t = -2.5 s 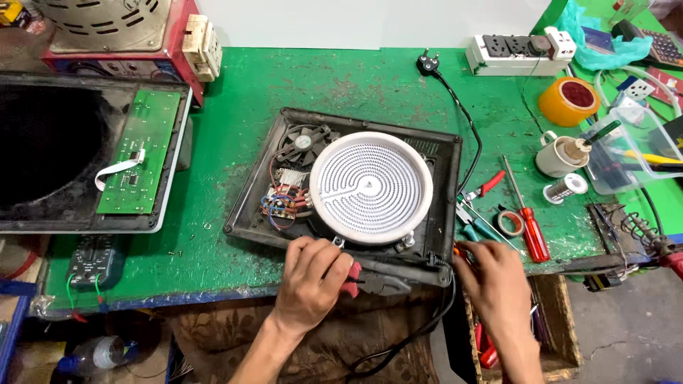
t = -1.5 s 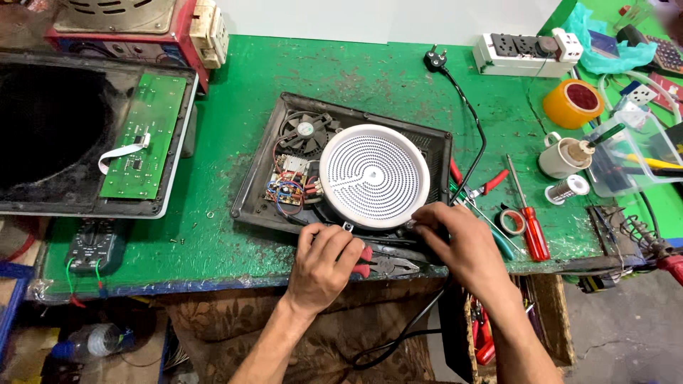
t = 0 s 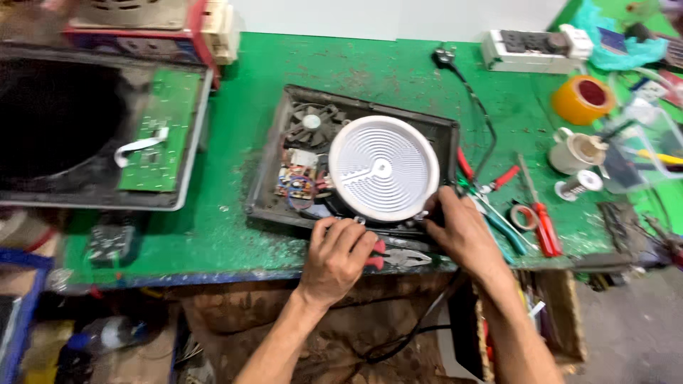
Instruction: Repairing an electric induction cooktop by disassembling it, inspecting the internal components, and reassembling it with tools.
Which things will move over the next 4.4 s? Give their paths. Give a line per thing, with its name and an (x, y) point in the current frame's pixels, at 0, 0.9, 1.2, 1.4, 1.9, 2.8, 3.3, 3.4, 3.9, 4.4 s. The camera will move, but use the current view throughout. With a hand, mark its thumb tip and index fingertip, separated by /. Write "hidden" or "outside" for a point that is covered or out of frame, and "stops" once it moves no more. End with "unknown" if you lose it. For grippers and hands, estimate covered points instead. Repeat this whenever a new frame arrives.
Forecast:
round white heating element: (382, 169) (374, 163) (374, 163) (376, 161) (374, 161) (373, 160) (373, 161) (372, 161) (377, 155) (374, 162)
red-handled combination pliers: (391, 257) (461, 294) (540, 216) (501, 201) (528, 225) stops
left hand: (371, 235)/(373, 239) (439, 338)/(428, 279) (392, 231)/(394, 207) (390, 221)/(393, 201) (390, 219)/(390, 198) (392, 216)/(383, 207) stops
right hand: (424, 226)/(427, 209) (435, 287)/(418, 261) (491, 223)/(512, 195) (481, 218)/(491, 190) (423, 209)/(414, 198) (414, 211)/(413, 202) (424, 165)/(422, 161) (420, 163)/(422, 163) (423, 161)/(428, 146) (424, 196)/(419, 184)

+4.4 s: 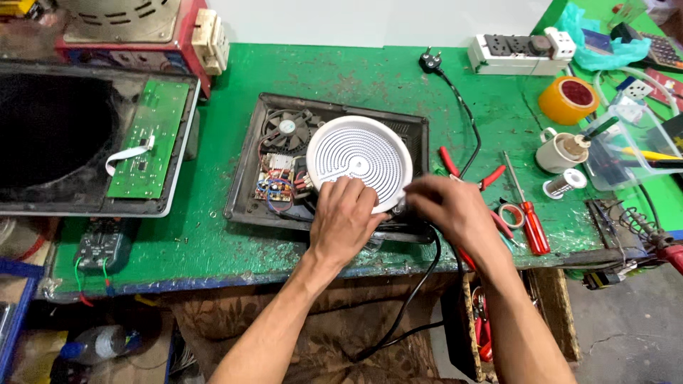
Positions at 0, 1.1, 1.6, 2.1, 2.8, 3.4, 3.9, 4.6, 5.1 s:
round white heating element: (359, 165) (360, 164) (360, 162) (347, 143) (326, 133) stops
red-handled combination pliers: (499, 224) (499, 224) (499, 224) (499, 224) (499, 224) (499, 224) (499, 224) (491, 205) (528, 226)
left hand: (381, 218)/(370, 206) (385, 216)/(374, 204) (387, 214)/(373, 204) (385, 198)/(365, 189) (375, 174)/(368, 163) (391, 214)/(397, 207) (395, 209)/(403, 204) (391, 201)/(400, 176) (454, 292)/(438, 243)
right hand: (407, 197)/(402, 186) (413, 184)/(413, 173) (403, 161)/(411, 158) (392, 136)/(396, 129) (358, 108)/(355, 100) (451, 199)/(446, 181) (475, 250)/(471, 236) (469, 222)/(484, 216) (508, 220)/(503, 234)

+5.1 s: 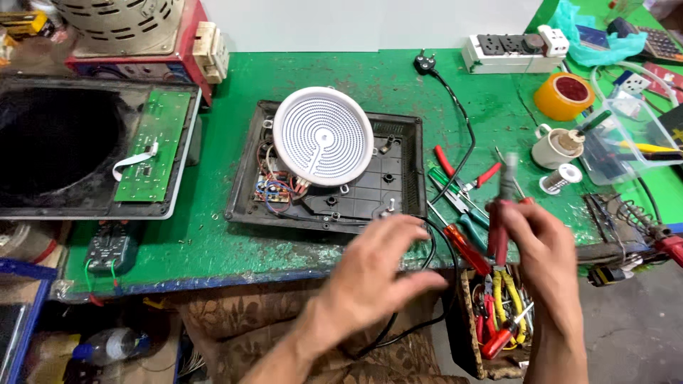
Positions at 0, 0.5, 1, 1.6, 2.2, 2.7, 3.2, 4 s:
black plastic cooktop base: (331, 171) (331, 171) (331, 171) (331, 171) (331, 171) (331, 171) (332, 174) (345, 131)
round white heating element: (323, 137) (323, 137) (323, 137) (323, 137) (323, 137) (323, 137) (323, 137) (300, 105)
red-handled combination pliers: (503, 208) (384, 205) (383, 183) (401, 184) (400, 184) (400, 188) (390, 198) (345, 141)
black power cord with plug: (440, 194) (440, 194) (440, 194) (440, 194) (440, 194) (440, 194) (440, 194) (428, 209)
left hand: (443, 279)/(428, 234) (354, 209)/(356, 194) (355, 187)/(355, 179) (370, 184)/(373, 174) (378, 182)/(371, 174) (383, 184)/(376, 175) (380, 183)/(378, 173) (329, 134)/(342, 129)
right hand: (500, 211)/(496, 225) (418, 280)/(403, 265) (427, 331)/(409, 325) (425, 328)/(408, 325) (426, 327)/(411, 323) (429, 322)/(417, 308) (426, 238)/(429, 216) (450, 143)/(430, 116)

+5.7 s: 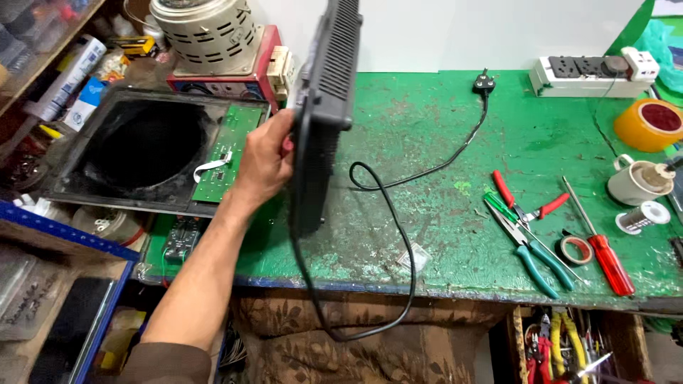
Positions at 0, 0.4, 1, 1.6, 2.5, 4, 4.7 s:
black plastic cooktop base: (323, 112) (285, 112) (285, 121) (289, 123) (299, 125) (302, 119) (308, 119)
red-handled combination pliers: (288, 144) hidden hidden hidden hidden (263, 149) (266, 148)
long screwdriver with translucent red handle: hidden (586, 262) (455, 163) (464, 170) (454, 171) (459, 154) (453, 166)
left hand: (294, 141)/(300, 128) (268, 152)/(269, 145) (267, 155)/(263, 156) (269, 150)/(261, 159) (284, 149)/(285, 120) (268, 152)/(278, 129) (277, 147)/(280, 130)

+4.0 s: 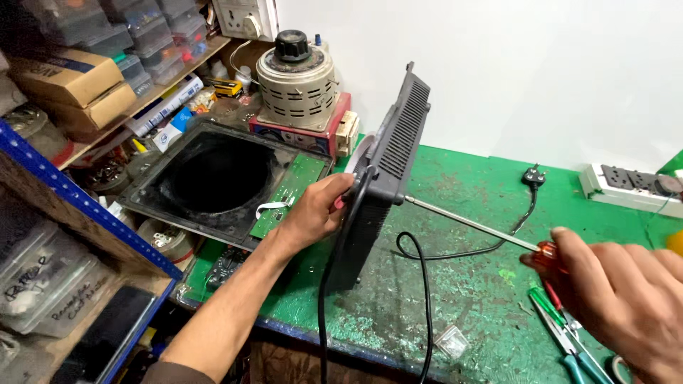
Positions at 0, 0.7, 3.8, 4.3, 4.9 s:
black plastic cooktop base: (376, 181) (381, 182) (385, 184) (389, 184) (396, 193)
round white heating element: (360, 158) (365, 156) (347, 172) (353, 164) (373, 165)
red-handled combination pliers: (339, 203) (342, 203) (380, 201) (370, 200) (366, 204)
long screwdriver with translucent red handle: (540, 252) (524, 258) hidden (553, 287) (530, 289)
left hand: (342, 206)/(358, 189) (351, 203)/(359, 189) (358, 199)/(371, 188) (352, 202)/(368, 189) (354, 206)/(376, 190)
right hand: (530, 263)/(559, 250) (533, 258)/(542, 299) unknown

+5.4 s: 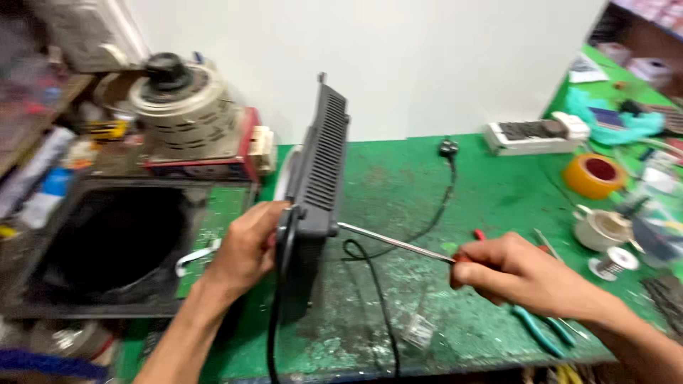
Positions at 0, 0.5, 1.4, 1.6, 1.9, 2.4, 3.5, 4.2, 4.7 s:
black plastic cooktop base: (313, 203) (298, 201) (299, 200) (301, 200) (303, 202) (288, 196) (302, 194) (375, 223) (405, 255)
round white heating element: (288, 176) hidden hidden hidden hidden hidden hidden (341, 205) (379, 227)
red-handled combination pliers: hidden hidden hidden hidden hidden hidden hidden (365, 248) (437, 282)
long screwdriver with translucent red handle: (454, 261) (453, 253) (433, 243) (429, 246) (448, 255) outside outside hidden hidden
black power cord with plug: (384, 304) (384, 304) (384, 304) (384, 304) (384, 304) (384, 304) (384, 304) outside (652, 380)
small clear plastic bag: (417, 331) (417, 331) (417, 331) (417, 331) (417, 331) (417, 331) (535, 215) (559, 206) (559, 206)
left hand: (271, 238)/(295, 211) (267, 232)/(283, 212) (275, 229)/(279, 222) (278, 230)/(282, 222) (283, 233)/(286, 216) (265, 238)/(264, 241) (282, 234)/(279, 232) (340, 250)/(366, 235) (406, 273)/(418, 268)
right hand: (454, 270)/(475, 285) (452, 274)/(452, 255) (460, 253)/(427, 237) (455, 268)/(434, 240) (470, 279)/(444, 241) outside (443, 263)/(421, 269) (651, 339)/(649, 315) (643, 376)/(639, 348)

